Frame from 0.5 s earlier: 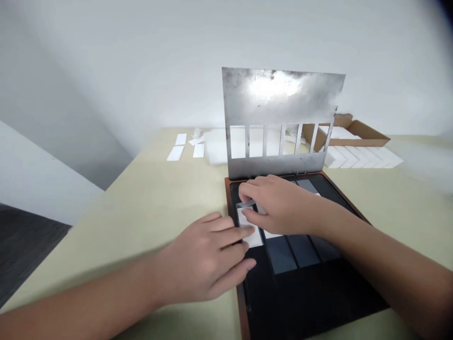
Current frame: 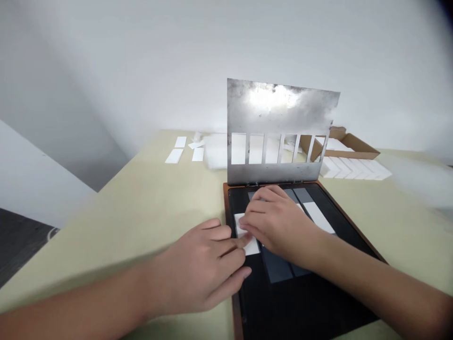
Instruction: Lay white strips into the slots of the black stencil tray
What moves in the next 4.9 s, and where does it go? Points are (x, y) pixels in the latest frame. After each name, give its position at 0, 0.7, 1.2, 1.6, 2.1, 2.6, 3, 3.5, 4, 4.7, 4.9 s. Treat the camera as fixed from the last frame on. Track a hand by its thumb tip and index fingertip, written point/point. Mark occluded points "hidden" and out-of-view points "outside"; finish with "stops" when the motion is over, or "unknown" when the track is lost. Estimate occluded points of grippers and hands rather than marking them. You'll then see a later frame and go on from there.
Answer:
left hand: (247, 269)/(247, 260) (243, 258)/(231, 269) (243, 258)/(226, 271) (243, 257)/(227, 272) (244, 257)/(227, 271) (243, 258)/(224, 273) (243, 258)/(223, 273) (243, 257)/(240, 265) (264, 229)/(260, 234) (257, 247)/(273, 241) (269, 303)/(283, 270)
right hand: (245, 223)/(247, 229) (251, 230)/(245, 233) (250, 230)/(247, 235) (250, 231)/(248, 238) (249, 232)/(248, 238) (249, 232)/(248, 239) (249, 232)/(249, 239) (289, 215)/(295, 240) (287, 218)/(274, 218) (272, 244)/(260, 214) (272, 242)/(260, 212)

